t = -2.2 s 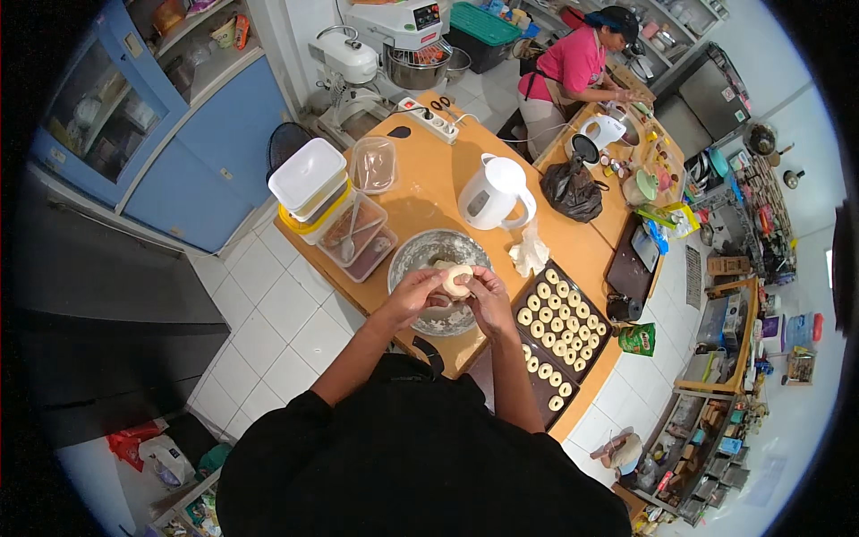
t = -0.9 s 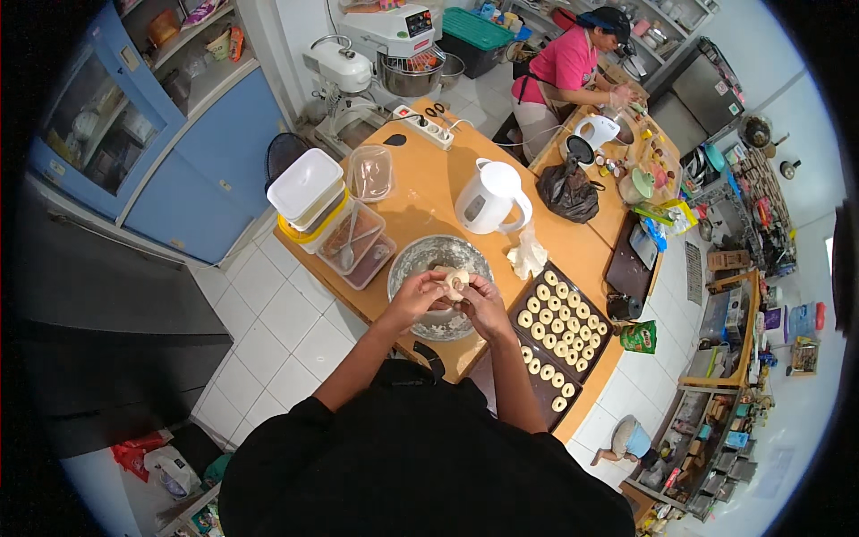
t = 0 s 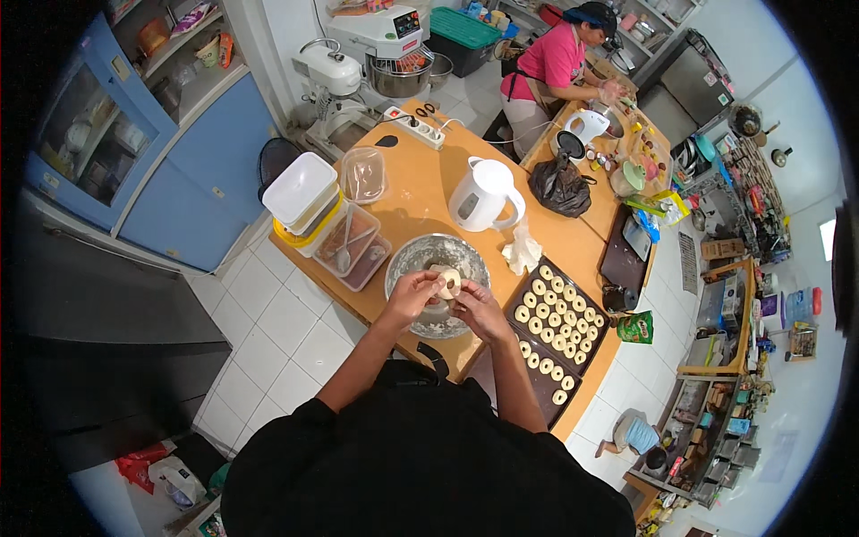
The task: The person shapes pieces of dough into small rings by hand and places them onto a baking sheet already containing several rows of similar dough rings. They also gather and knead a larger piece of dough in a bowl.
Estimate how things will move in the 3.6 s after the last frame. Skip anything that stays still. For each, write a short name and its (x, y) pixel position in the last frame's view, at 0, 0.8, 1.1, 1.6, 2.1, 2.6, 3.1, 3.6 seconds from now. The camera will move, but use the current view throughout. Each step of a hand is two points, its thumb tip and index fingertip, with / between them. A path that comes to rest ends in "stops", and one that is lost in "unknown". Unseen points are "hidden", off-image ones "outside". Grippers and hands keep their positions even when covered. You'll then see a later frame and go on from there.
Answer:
right hand: (459, 287)/(452, 281) (456, 284)/(450, 280) (460, 285)/(452, 276) (466, 279)/(461, 268) (465, 277)/(464, 267) (454, 281)/(447, 274) (468, 279)/(454, 275) (465, 281)/(453, 278)

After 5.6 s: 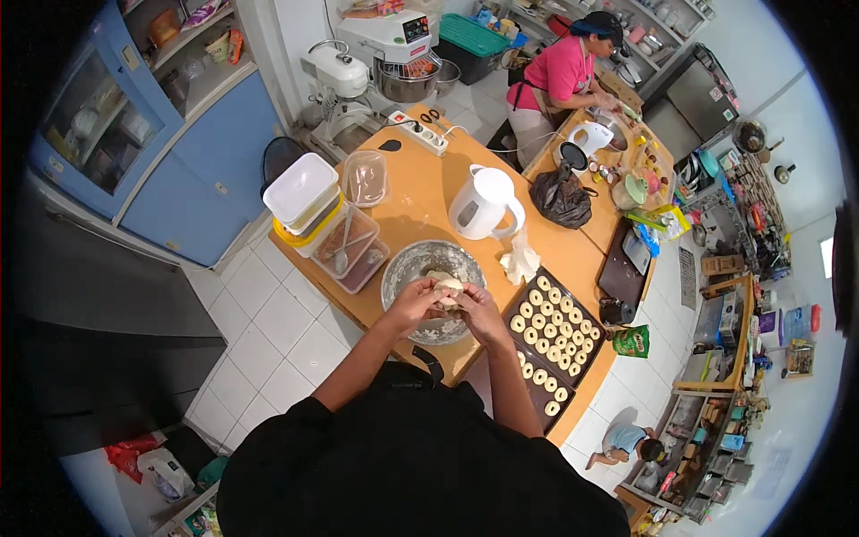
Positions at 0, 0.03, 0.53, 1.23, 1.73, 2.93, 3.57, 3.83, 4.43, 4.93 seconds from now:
left hand: (446, 287)/(452, 283) (447, 285)/(453, 282) (445, 285)/(449, 286) (445, 288)/(446, 285) (448, 292)/(450, 286) (438, 282)/(438, 271) (444, 286)/(443, 273) stops

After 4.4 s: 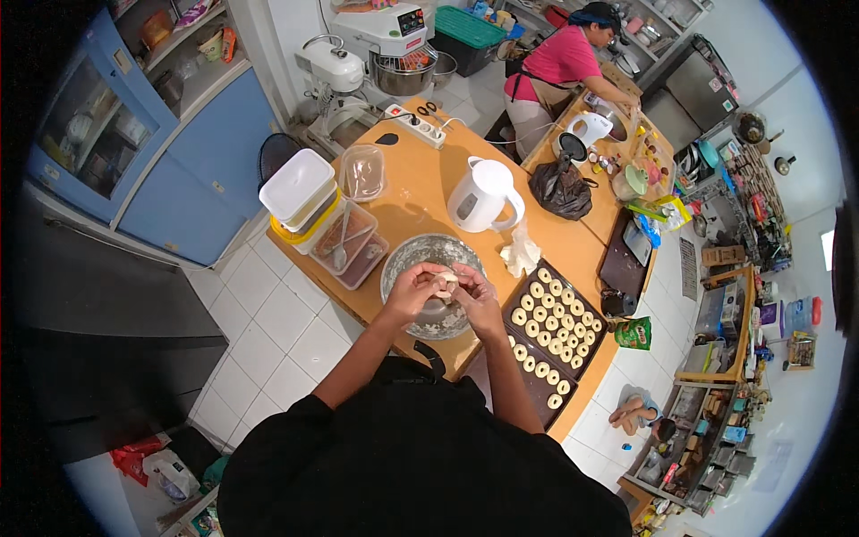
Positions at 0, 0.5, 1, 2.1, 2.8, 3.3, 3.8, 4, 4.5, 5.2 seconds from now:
left hand: (442, 279)/(444, 269) (442, 276)/(446, 268) (443, 281)/(448, 272) (442, 281)/(447, 274) (440, 286)/(442, 264) (436, 289)/(438, 276) (432, 283)/(435, 280) (435, 286)/(439, 282) (433, 291)/(436, 285) (431, 288)/(430, 271)
right hand: (451, 284)/(451, 267) (451, 283)/(448, 271) (456, 285)/(456, 269) (452, 286)/(449, 275) (450, 285)/(446, 276) (448, 285)/(445, 274) (448, 290)/(449, 282) (451, 289)/(454, 283) (448, 290)/(448, 281) (444, 284)/(438, 279)

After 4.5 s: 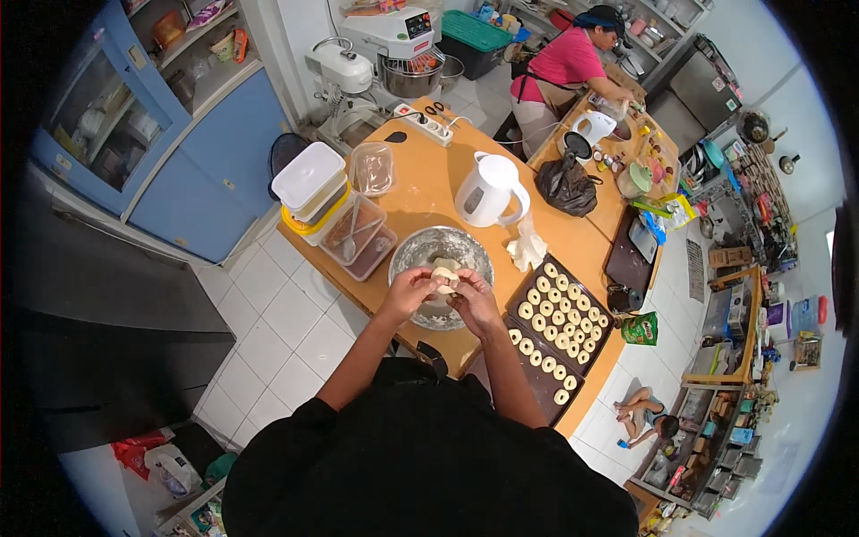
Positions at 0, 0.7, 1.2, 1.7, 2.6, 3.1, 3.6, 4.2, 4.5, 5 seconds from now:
left hand: (441, 279)/(444, 274) (439, 276)/(438, 260) (437, 269)/(435, 254) (442, 269)/(439, 254) (443, 262)/(442, 251) (438, 255)/(451, 256) (429, 250)/(439, 249) (437, 253)/(447, 254) (442, 254)/(454, 257) (444, 252)/(459, 253)
right hand: (456, 279)/(456, 270) (452, 272)/(446, 268) (452, 273)/(447, 270) (452, 271)/(449, 267) (463, 267)/(457, 270) (466, 263)/(456, 267) (457, 266)/(446, 267) (456, 270)/(451, 266) (463, 267)/(455, 257) (466, 266)/(461, 258)

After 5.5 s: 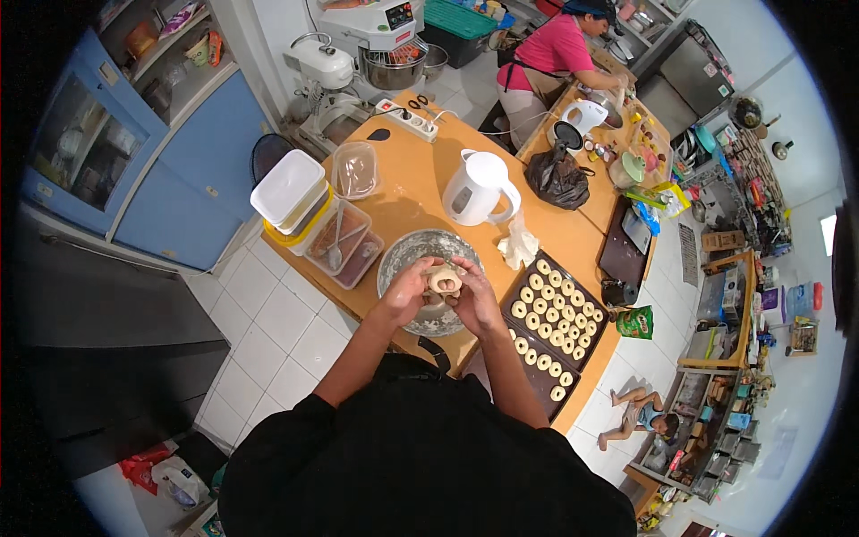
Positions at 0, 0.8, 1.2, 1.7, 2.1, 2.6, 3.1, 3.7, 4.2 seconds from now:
small dough ring: (446, 282) (438, 282) (438, 277) (431, 273) (438, 284) (442, 272) stops
left hand: (424, 258)/(442, 260) (420, 256)/(437, 263) (428, 266)/(437, 265) (412, 246)/(448, 250) (418, 246)/(454, 253) (431, 259)/(439, 257) (432, 263)/(436, 256) (437, 275)/(441, 259) (439, 273)/(439, 266)
right hand: (461, 268)/(454, 257) (465, 259)/(450, 255) (457, 260)/(445, 254) (435, 289)/(430, 275) (447, 276)/(452, 266) (453, 266)/(450, 257) (443, 276)/(446, 260) stops

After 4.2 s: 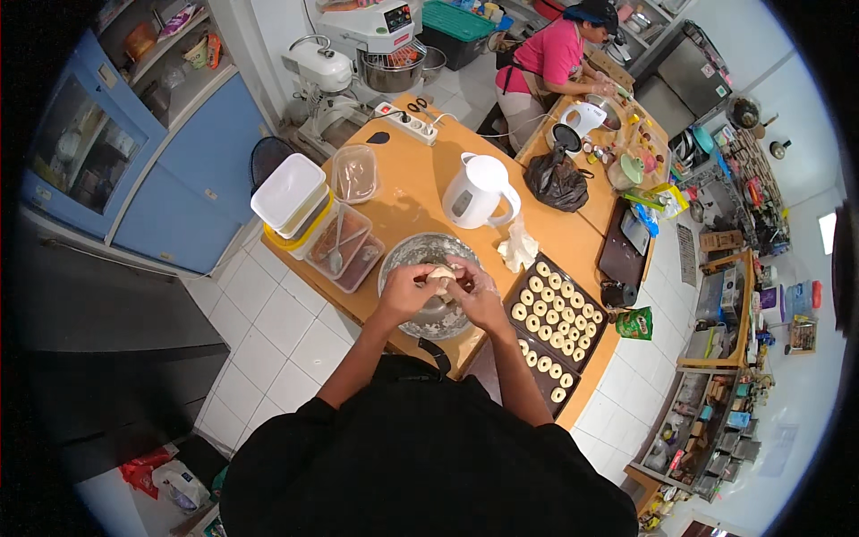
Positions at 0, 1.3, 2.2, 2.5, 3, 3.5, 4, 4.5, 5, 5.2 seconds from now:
small dough ring: (442, 278) (454, 273) (459, 280) (457, 278) (455, 276) (453, 276) (456, 273) stops
right hand: (449, 279)/(449, 261) (459, 269)/(453, 267) (465, 272)/(458, 269) (466, 274)/(461, 266) (464, 276)/(460, 276) (463, 279)/(457, 270) (471, 273)/(465, 261) (468, 272)/(461, 268) stops

